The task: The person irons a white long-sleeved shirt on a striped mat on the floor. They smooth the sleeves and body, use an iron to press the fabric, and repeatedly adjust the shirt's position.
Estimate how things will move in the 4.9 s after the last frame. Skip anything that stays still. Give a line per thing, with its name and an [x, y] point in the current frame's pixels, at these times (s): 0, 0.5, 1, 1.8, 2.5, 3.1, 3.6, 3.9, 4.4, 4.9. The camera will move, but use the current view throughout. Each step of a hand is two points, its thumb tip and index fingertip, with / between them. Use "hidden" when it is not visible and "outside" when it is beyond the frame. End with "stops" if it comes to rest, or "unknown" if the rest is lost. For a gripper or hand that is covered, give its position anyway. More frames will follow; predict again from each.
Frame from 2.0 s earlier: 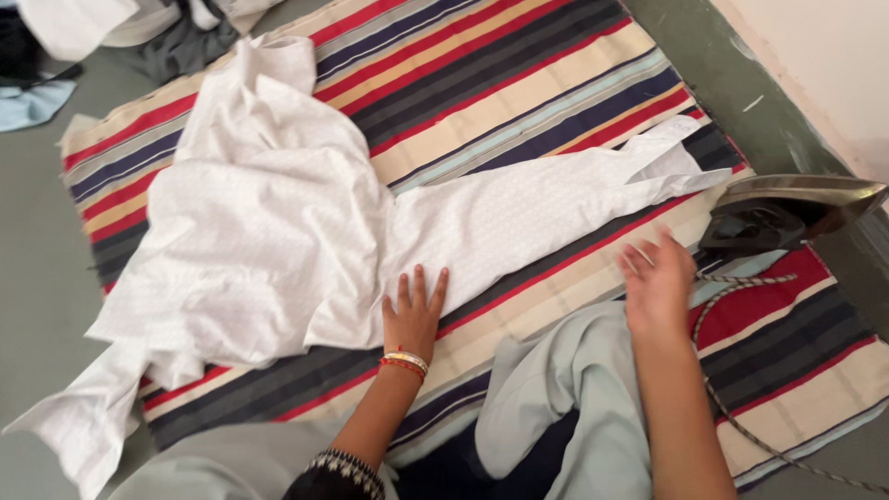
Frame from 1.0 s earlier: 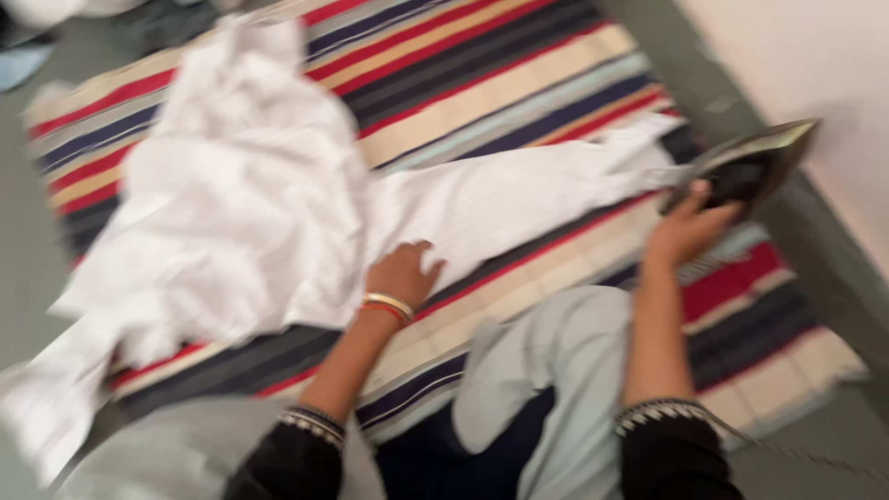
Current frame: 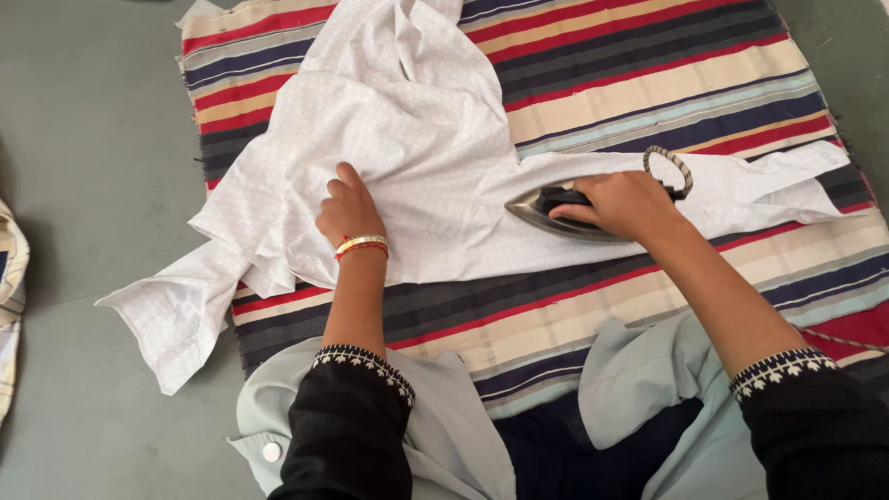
black and steel clothes iron: [572, 214] [573, 213] [574, 263] [549, 217] [537, 184] [522, 232] [542, 236] [539, 239] [527, 234] [530, 241]
white long-sleeved shirt: [396, 167] [399, 176] [396, 165] [379, 152] stops
left hand: [358, 203]/[344, 180] [481, 307]/[491, 274] [488, 302]/[489, 297] [506, 147]/[505, 133] [443, 139]/[471, 98] [458, 194]/[457, 177] [464, 196]/[468, 186] [478, 178]/[481, 170] [477, 168]/[479, 162] [479, 169]/[480, 163]
right hand: [554, 216]/[580, 196] [549, 194]/[590, 195] [550, 259]/[575, 243] [526, 235]/[554, 218] [508, 188]/[540, 186] [489, 236]/[514, 221] [509, 234]/[540, 226] [508, 260]/[533, 236] [498, 258]/[525, 235] [496, 258]/[530, 243]

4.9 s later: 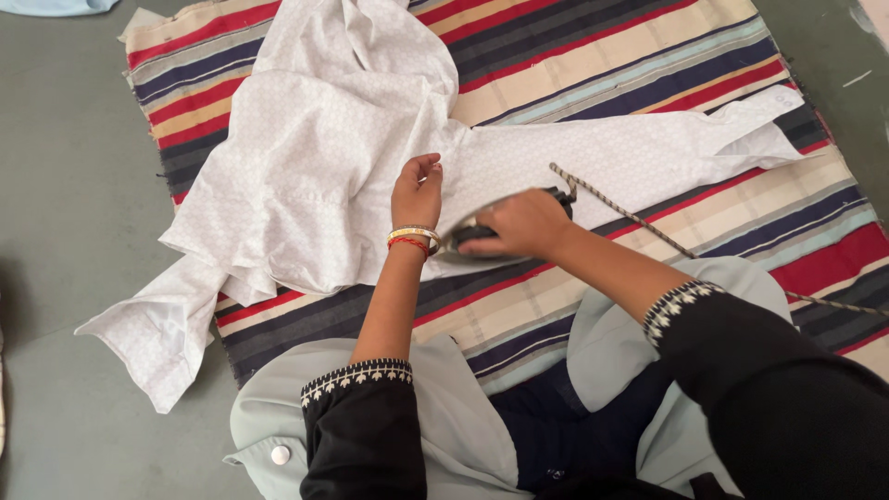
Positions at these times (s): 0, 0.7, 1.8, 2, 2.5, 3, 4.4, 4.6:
black and steel clothes iron: [493, 231] [523, 170] [551, 197] [555, 164] [559, 133] [550, 147] [514, 223] [522, 212]
left hand: [436, 165]/[437, 159] [441, 161]/[452, 170] [461, 174]/[463, 194] [470, 180]/[464, 189] [498, 223]/[464, 181] [489, 221]/[459, 180] [457, 215]/[448, 200] [465, 212]/[452, 197]
right hand: [464, 251]/[497, 232] [493, 159]/[530, 158] [528, 205]/[553, 184] [533, 158]/[565, 149] [535, 114]/[572, 118] [525, 119]/[561, 131] [483, 229]/[515, 209] [483, 204]/[519, 191]

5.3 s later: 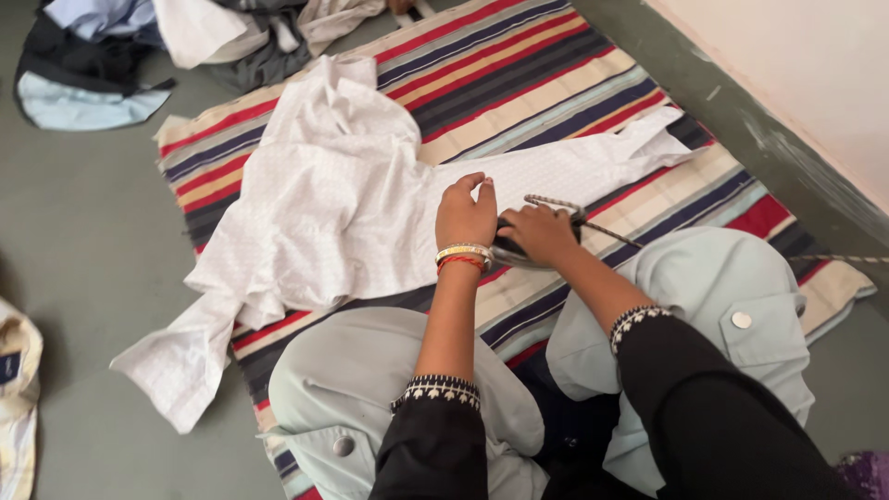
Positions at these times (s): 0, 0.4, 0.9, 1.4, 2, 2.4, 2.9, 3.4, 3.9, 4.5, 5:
black and steel clothes iron: [525, 239] [562, 197] [564, 161] [585, 173] [584, 176] [599, 157] [589, 166] [583, 200] [637, 192] [647, 166] [630, 182]
left hand: [487, 181]/[479, 179] [432, 223]/[427, 221] [503, 226]/[474, 205] [515, 192]/[496, 171] [513, 187]/[493, 166] [513, 195]/[500, 171] [515, 198]/[504, 175] [528, 226]/[518, 206] [530, 228]/[514, 204] stops
right hand: [500, 232]/[509, 223] [551, 170]/[564, 170] [560, 128]/[575, 133] [587, 139]/[599, 150] [598, 134]/[601, 153] [619, 115]/[623, 135] [610, 123]/[612, 142] [604, 159]/[610, 178] [664, 151]/[665, 174] [670, 130]/[670, 149] [656, 145]/[656, 158]

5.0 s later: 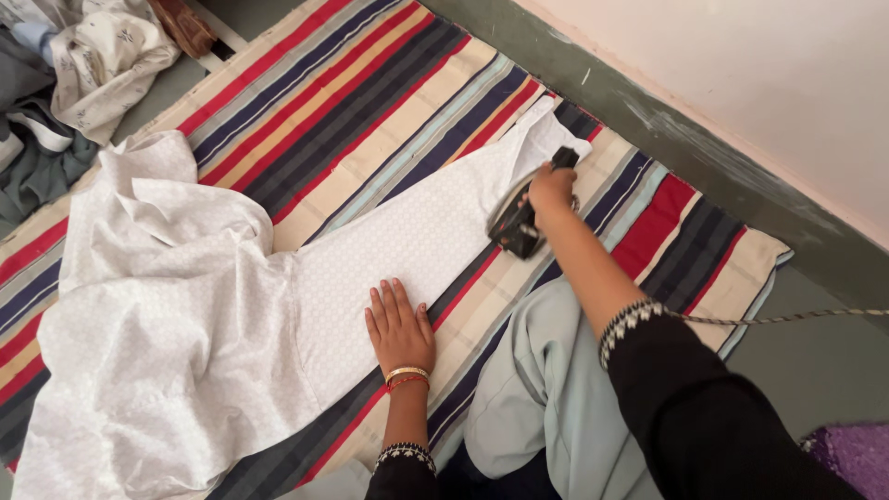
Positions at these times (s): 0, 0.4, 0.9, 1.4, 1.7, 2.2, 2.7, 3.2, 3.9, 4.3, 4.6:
black and steel clothes iron: [528, 208] [562, 173] [515, 216] [527, 205] [533, 178] [530, 212] [505, 182] [476, 159] [482, 182] stops
white long-sleeved shirt: [167, 326] [167, 326] [167, 326] [167, 326] [167, 326] [167, 326] [202, 271] [210, 265] [171, 287] stops
left hand: [421, 305]/[392, 280] [422, 302]/[394, 278] [420, 305]/[393, 280] [419, 307]/[392, 283] [419, 303]/[392, 279] [428, 196]/[434, 199] [553, 85]/[538, 102] [582, 120]/[570, 130] [467, 113]/[470, 102] [400, 216]/[382, 197] [408, 222]/[386, 200]
right hand: [545, 163]/[550, 175] [582, 131]/[587, 142] [521, 172]/[530, 185] [539, 160]/[551, 174] [542, 136]/[553, 150] [542, 179]/[557, 179] [483, 189]/[491, 181] [467, 164]/[472, 166] [463, 151]/[468, 159] [477, 135]/[481, 151] [473, 144]/[479, 153]

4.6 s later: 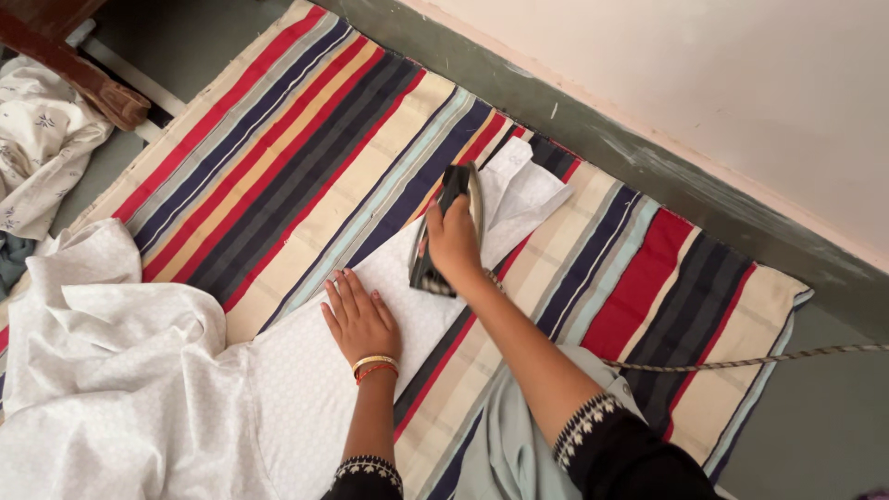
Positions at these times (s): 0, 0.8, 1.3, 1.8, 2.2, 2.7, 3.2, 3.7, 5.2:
black and steel clothes iron: [447, 233] [468, 186] [463, 190] [435, 246] [421, 274] [445, 278] [510, 268] [510, 256] [577, 240]
white long-sleeved shirt: [132, 396] [132, 396] [132, 396] [132, 396] [132, 396] [132, 396] [132, 396] [132, 396] [162, 354]
left hand: [374, 292]/[347, 269] [369, 292]/[342, 270] [368, 292]/[340, 272] [365, 294]/[338, 272] [361, 296]/[335, 273] [360, 298]/[333, 273] [358, 300]/[330, 276] [359, 300]/[333, 276] [528, 193]/[524, 178]
right hand: [432, 202]/[441, 208] [467, 145]/[474, 154] [462, 150]/[471, 158] [431, 207]/[439, 211] [406, 244]/[414, 246] [455, 237]/[450, 254] [547, 218]/[532, 226] [539, 207]/[527, 214] [627, 204]/[609, 214]

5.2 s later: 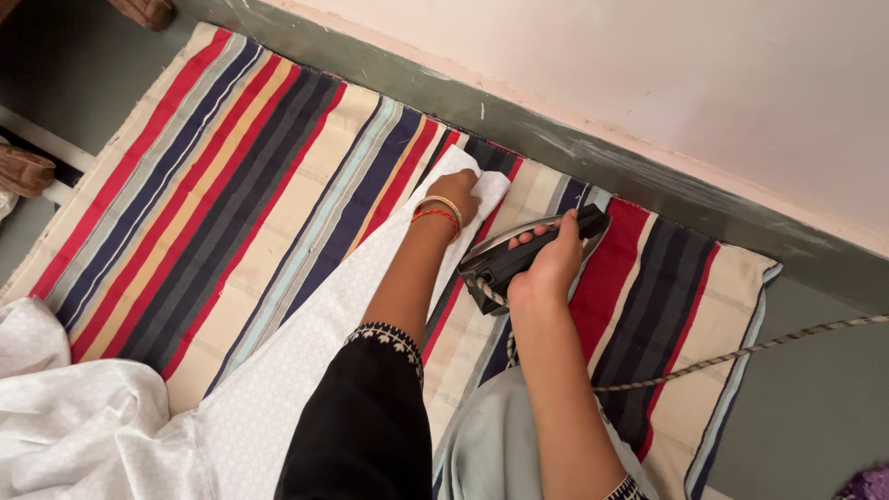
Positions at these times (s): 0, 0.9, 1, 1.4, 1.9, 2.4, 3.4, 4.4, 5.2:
black and steel clothes iron: [525, 258] [458, 263] [457, 262] [465, 265] [474, 259] [461, 258] [425, 286] [417, 280] [387, 287]
left hand: [476, 201]/[471, 185] [454, 201]/[448, 181] [449, 195]/[445, 181] [474, 200]/[460, 200] [478, 206]/[459, 201] [447, 195]/[452, 184] [336, 401]/[307, 374] [330, 400]/[307, 372] [327, 396]/[301, 371]
right hand: [573, 214]/[556, 226] [461, 216]/[461, 226] [460, 216]/[460, 227] [478, 222]/[479, 230] [484, 220]/[485, 225] [470, 214]/[468, 221] [425, 231]/[422, 246] [421, 229]/[420, 237] [379, 232]/[379, 252]

